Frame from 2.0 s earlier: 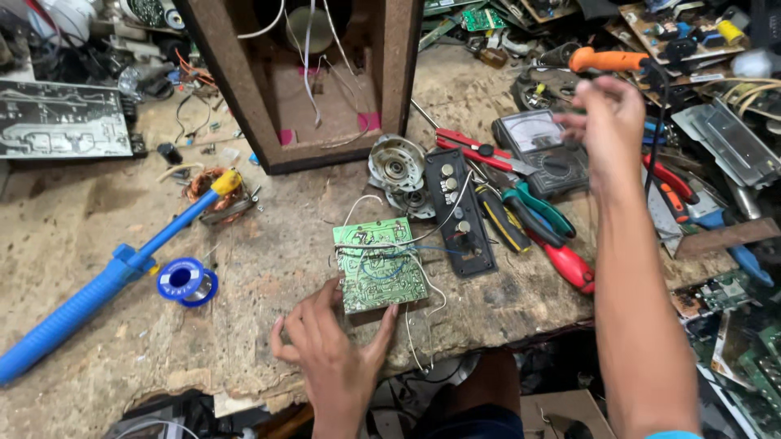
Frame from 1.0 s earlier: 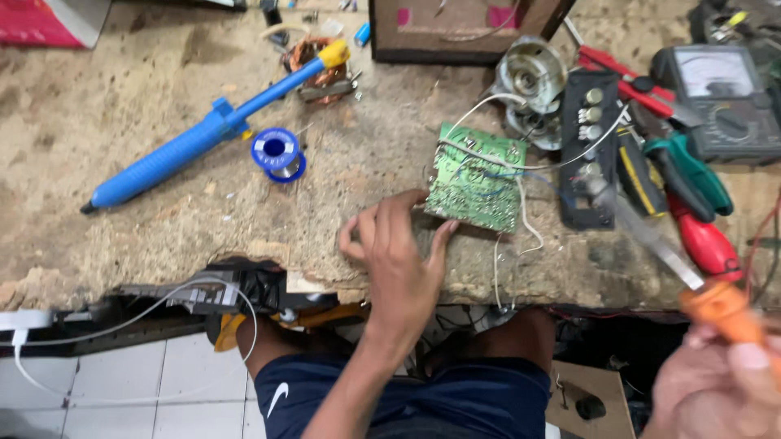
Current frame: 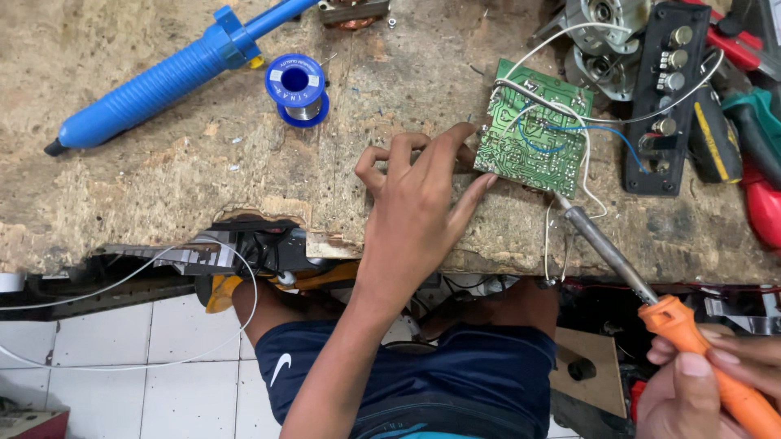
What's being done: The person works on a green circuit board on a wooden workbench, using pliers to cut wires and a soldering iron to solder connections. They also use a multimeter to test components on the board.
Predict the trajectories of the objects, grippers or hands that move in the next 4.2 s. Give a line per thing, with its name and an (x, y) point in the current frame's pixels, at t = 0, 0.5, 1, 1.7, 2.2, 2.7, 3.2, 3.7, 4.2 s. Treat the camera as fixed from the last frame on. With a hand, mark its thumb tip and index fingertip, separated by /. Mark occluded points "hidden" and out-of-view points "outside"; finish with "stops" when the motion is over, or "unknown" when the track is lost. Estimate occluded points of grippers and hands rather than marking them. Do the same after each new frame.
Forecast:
orange-handled soldering iron: (665, 315) (647, 318) (654, 317) (676, 298) (656, 306) (651, 314) (683, 317) (674, 312) (683, 308)
left hand: (495, 181)/(469, 132) (497, 181)/(476, 133) (495, 180)/(481, 131) (494, 177)/(480, 131) (492, 174)/(468, 148) (493, 176)/(465, 159) (513, 201)/(493, 183) (538, 200)/(528, 182) (532, 196)/(525, 179)
right hand: (700, 359)/(714, 356) (670, 353)/(668, 346) (691, 363)/(702, 356) (717, 343)/(722, 333) (678, 338)/(678, 328) (674, 345)/(684, 353) (705, 353)/(706, 351) (703, 353)/(727, 351) (717, 354)/(728, 363)

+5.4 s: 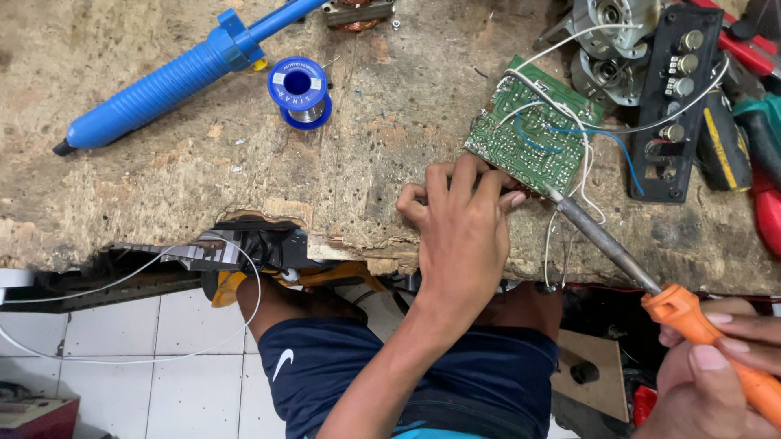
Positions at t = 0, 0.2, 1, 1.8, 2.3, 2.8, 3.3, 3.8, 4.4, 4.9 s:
orange-handled soldering iron: (670, 305) (676, 299) (681, 306) (670, 312) (674, 318) (675, 330) (659, 333) (659, 332) (661, 342) (659, 341)
green circuit board: (533, 128) (536, 128) (539, 128) (535, 130) (543, 133) (546, 139) stops
left hand: (494, 206)/(505, 187) (489, 209)/(504, 186) (491, 208)/(504, 189) (496, 218)/(497, 206) (514, 211)/(508, 206) (536, 214)/(516, 207) (527, 214)/(514, 211) (527, 210)/(514, 211) (541, 212)/(520, 210) (534, 212)/(515, 210)
right hand: (701, 347)/(699, 352) (716, 342)/(723, 338) (733, 356)/(733, 330) (716, 361)/(691, 326) (718, 364)/(709, 336) (720, 366)/(701, 353) (691, 374)/(686, 351) (693, 372)/(680, 356) (706, 410)/(694, 364) (691, 381)/(686, 360)

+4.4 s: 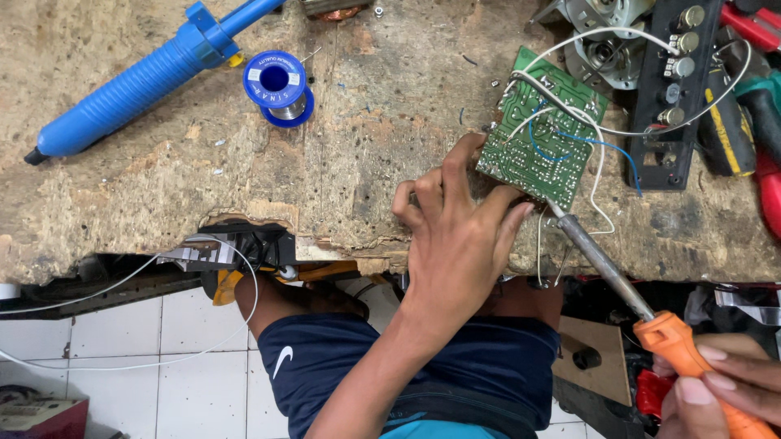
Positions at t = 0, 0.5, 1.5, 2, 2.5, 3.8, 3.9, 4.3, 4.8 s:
orange-handled soldering iron: (661, 332) (659, 333) (654, 332) (649, 331) (654, 330) (657, 319) (661, 317) (698, 313) (683, 296)
green circuit board: (542, 130) (540, 128) (539, 123) (540, 123) (540, 123) (540, 124) (542, 121) (544, 114) (547, 103)
left hand: (532, 206)/(511, 204) (525, 206)/(506, 205) (514, 201)/(498, 201) (511, 198)/(498, 201) (511, 199)/(496, 204) (523, 202)/(507, 195) (519, 204)/(509, 190) (520, 210)/(512, 168) (519, 153)/(506, 138)
right hand: (707, 400)/(696, 354) (691, 374)/(686, 351) (684, 366)/(673, 347) (690, 365)/(676, 356) (686, 375)/(664, 354) (687, 362)/(673, 353) (694, 367)/(683, 356) (743, 372)/(746, 356) (727, 350)/(712, 312)

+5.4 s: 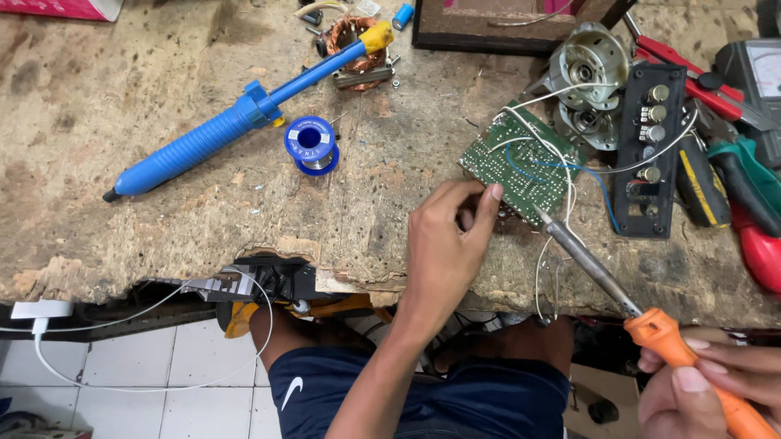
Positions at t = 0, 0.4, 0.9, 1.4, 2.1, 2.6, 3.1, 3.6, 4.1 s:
orange-handled soldering iron: (650, 328) (635, 327) (635, 341) (629, 341) (633, 343) (631, 341) (626, 339) (645, 340) (653, 346)
left hand: (500, 192)/(495, 195) (499, 197)/(495, 203) (493, 196)/(494, 209) (492, 198)/(491, 207) (493, 199)/(492, 204) (496, 198)/(492, 201) (494, 197)/(491, 203) (497, 216)/(495, 203) (505, 223)/(495, 190)
right hand: (692, 372)/(678, 383) (672, 358)/(649, 364) (665, 374)/(648, 364) (657, 374)/(644, 362) (667, 385)/(644, 374) (665, 380)/(641, 372) (657, 377)/(635, 368) (679, 379)/(641, 369) (695, 386)/(687, 377)

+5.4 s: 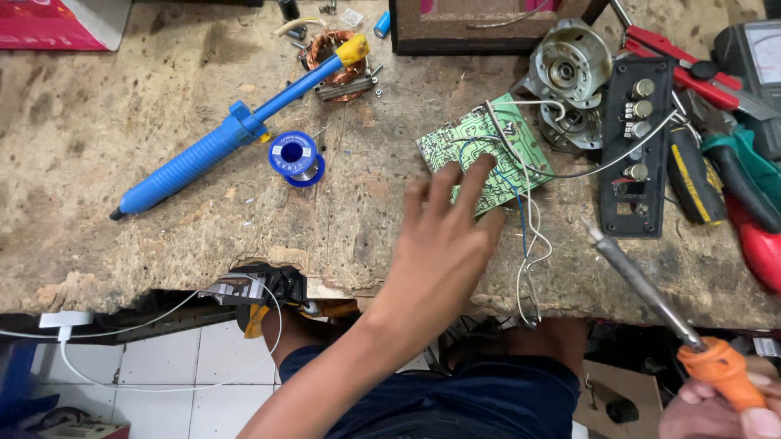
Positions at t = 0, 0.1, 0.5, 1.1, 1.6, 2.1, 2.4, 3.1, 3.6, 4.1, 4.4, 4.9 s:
orange-handled soldering iron: (710, 360) (717, 358) (739, 369) (744, 364) (737, 363) (725, 357) (716, 353) (700, 348) outside outside outside outside
left hand: (451, 246)/(486, 222) (454, 247)/(492, 222) (466, 242)/(491, 225) (448, 246)/(491, 225) (460, 260)/(497, 245) (465, 252)/(460, 238) (465, 243)/(445, 237) (428, 237)/(423, 229) (450, 231)/(439, 228) (445, 230)/(436, 223) (444, 222)/(434, 219) (466, 222)/(457, 222)
right hand: (726, 370)/(715, 371) (732, 380)/(727, 366) outside (780, 404)/(768, 385) outside/(777, 387) (773, 402)/(769, 379) (771, 400)/(766, 386) (761, 394)/(746, 386) outside outside outside outside

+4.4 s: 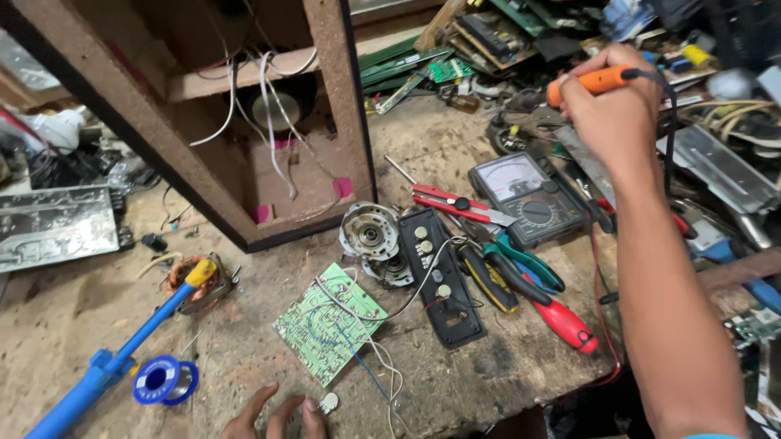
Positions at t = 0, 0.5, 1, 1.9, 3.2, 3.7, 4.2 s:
orange-handled soldering iron: (571, 89) (537, 92) (521, 122) hidden hidden hidden hidden
red and black multimeter test leads: (600, 287) hidden hidden (619, 295) (589, 363) outside outside
left hand: (304, 397)/(298, 396) (300, 404)/(293, 407) (306, 410)/(288, 409) (299, 433)/(292, 430) outside/(546, 408) outside outside
right hand: (576, 83)/(576, 83) (542, 79)/(552, 77) (497, 284)/(504, 253) (612, 307)/(628, 321) (626, 314)/(566, 282) unknown

